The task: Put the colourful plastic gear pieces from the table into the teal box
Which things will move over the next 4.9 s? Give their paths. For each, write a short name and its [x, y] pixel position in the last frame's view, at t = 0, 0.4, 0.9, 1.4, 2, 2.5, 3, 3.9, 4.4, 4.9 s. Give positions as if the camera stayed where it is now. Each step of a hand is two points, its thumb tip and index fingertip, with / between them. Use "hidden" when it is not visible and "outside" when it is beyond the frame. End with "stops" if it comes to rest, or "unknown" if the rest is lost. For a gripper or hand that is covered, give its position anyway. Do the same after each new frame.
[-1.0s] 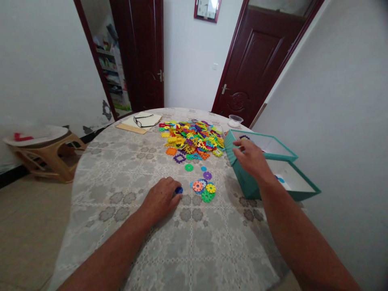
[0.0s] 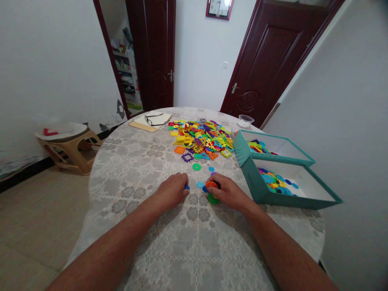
orange gear: [211, 185] [260, 162] hidden hidden hidden hidden hidden hidden hidden hidden
dark blue gear: [187, 188] [189, 187] [196, 192] [197, 194] [197, 196] [198, 196] [197, 192] hidden hidden hidden
yellow gear: [219, 191] [219, 191] [219, 191] [217, 191] [218, 189] [216, 193] [210, 192] hidden hidden hidden
left hand: [186, 191]/[186, 188] [191, 190]/[191, 190] [195, 194]/[200, 192] [196, 195]/[199, 196] [195, 196]/[199, 197] [195, 196]/[199, 197] [193, 191]/[198, 185] [193, 191]/[196, 188] [191, 192]/[195, 187] [193, 193]/[197, 184]
right hand: [210, 187]/[208, 189] [258, 162]/[255, 159] [254, 165]/[251, 162] [212, 200]/[216, 194] [221, 193]/[222, 197] [218, 203]/[213, 192] [207, 197]/[204, 191] [266, 164]/[266, 159] [219, 186]/[219, 184] [212, 185]/[210, 184]

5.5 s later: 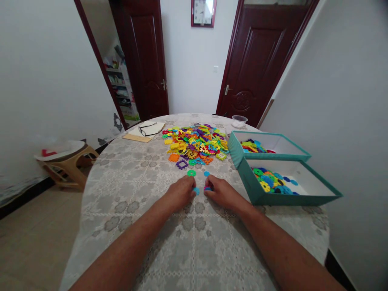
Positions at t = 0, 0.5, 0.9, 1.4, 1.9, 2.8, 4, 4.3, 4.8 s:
small light blue disc: [196, 191] [203, 188] [260, 161] hidden hidden hidden hidden hidden hidden
round purple gear: [211, 181] [211, 181] [211, 181] [210, 180] [212, 180] [208, 173] [204, 178] [225, 165] [261, 171]
round green gear: [192, 173] [192, 173] [192, 173] [192, 173] [191, 174] [196, 180] [197, 178] [218, 165] hidden
left hand: [193, 194]/[194, 190] [198, 189]/[198, 191] [192, 183]/[193, 181] [191, 186]/[193, 183] [196, 190]/[196, 179] [192, 191]/[194, 189] [191, 190]/[196, 184] stops
right hand: [208, 192]/[207, 188] [203, 191]/[205, 192] [256, 162]/[257, 162] [211, 181]/[211, 177] [210, 183]/[211, 180] [207, 177]/[208, 175] [202, 183]/[200, 180] [222, 168]/[220, 168] [265, 160]/[263, 156]

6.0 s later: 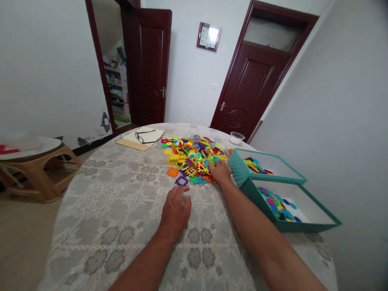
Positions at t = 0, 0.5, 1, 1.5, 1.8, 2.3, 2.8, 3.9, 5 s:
purple square frame piece: [182, 180] [182, 180] [182, 180] [182, 180] [182, 180] [181, 191] hidden hidden [193, 254]
blue triangular piece: hidden [203, 204] [225, 267] stops
bunch of colourful gear pieces: [198, 166] [202, 175] [201, 181] [202, 179] [202, 181] [202, 189] [206, 204] [215, 210] [211, 206]
left hand: [187, 196]/[190, 190] [184, 195]/[187, 187] [179, 188]/[177, 180] [180, 161]/[171, 154] [193, 162]/[188, 158] [192, 177]/[188, 169] [195, 202]/[188, 189] [208, 216]/[206, 208] [203, 220]/[207, 205]
right hand: [210, 163]/[214, 164] [207, 190]/[207, 188] [219, 174]/[220, 173] [219, 173]/[218, 171] [216, 173]/[217, 170] [215, 176]/[214, 177] [220, 182]/[215, 184] [231, 203]/[225, 196] [221, 210]/[219, 198]

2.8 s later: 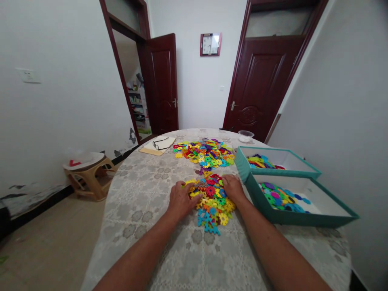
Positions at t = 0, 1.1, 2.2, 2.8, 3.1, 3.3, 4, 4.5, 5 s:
bunch of colourful gear pieces: [210, 196] [216, 200] [211, 197] [206, 197] [199, 196] [199, 197] [195, 196] [199, 197] [200, 199]
left hand: [199, 195]/[194, 184] [209, 205]/[208, 199] [205, 208]/[208, 196] [192, 205]/[205, 192] [184, 203]/[196, 191] [185, 204]/[197, 192] [200, 206]/[206, 192] [205, 204]/[210, 194] [205, 206]/[209, 195]
right hand: [224, 178]/[220, 180] [231, 195]/[226, 189] [221, 201]/[220, 191] [223, 197]/[221, 192] [214, 208]/[213, 201] [215, 207]/[212, 199] [211, 207]/[210, 201] [213, 207]/[209, 202] [220, 212]/[210, 202]

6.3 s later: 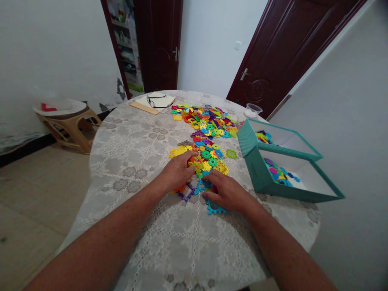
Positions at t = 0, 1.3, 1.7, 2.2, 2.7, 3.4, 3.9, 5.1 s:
blue triangular piece: [214, 209] [211, 198] [212, 188] [214, 176] hidden hidden hidden hidden
left hand: [192, 167]/[200, 155] [196, 171]/[205, 162] [196, 168]/[204, 158] [207, 171]/[214, 164] [207, 170]/[214, 162] [194, 157]/[198, 155] [192, 159]/[198, 156] [185, 193]/[195, 182]
right hand: [205, 194]/[203, 183] [218, 205]/[211, 190] [214, 192]/[214, 189] [217, 164]/[210, 164] [215, 169]/[210, 163] [259, 105]/[262, 102] unknown

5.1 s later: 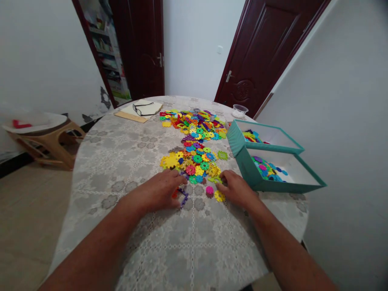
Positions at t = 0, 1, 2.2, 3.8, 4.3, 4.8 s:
lime green triangular piece: [216, 179] [208, 182] [202, 179] hidden [200, 183] [211, 174]
left hand: [179, 202]/[188, 189] [167, 186]/[174, 182] [192, 183]/[196, 179] [191, 179]/[194, 182] [186, 167]/[190, 168] [173, 152]/[175, 146]
right hand: [218, 184]/[221, 182] [213, 183]/[213, 186] [206, 182]/[201, 179] [199, 194]/[191, 190] [202, 187]/[196, 180] [210, 177]/[207, 174]

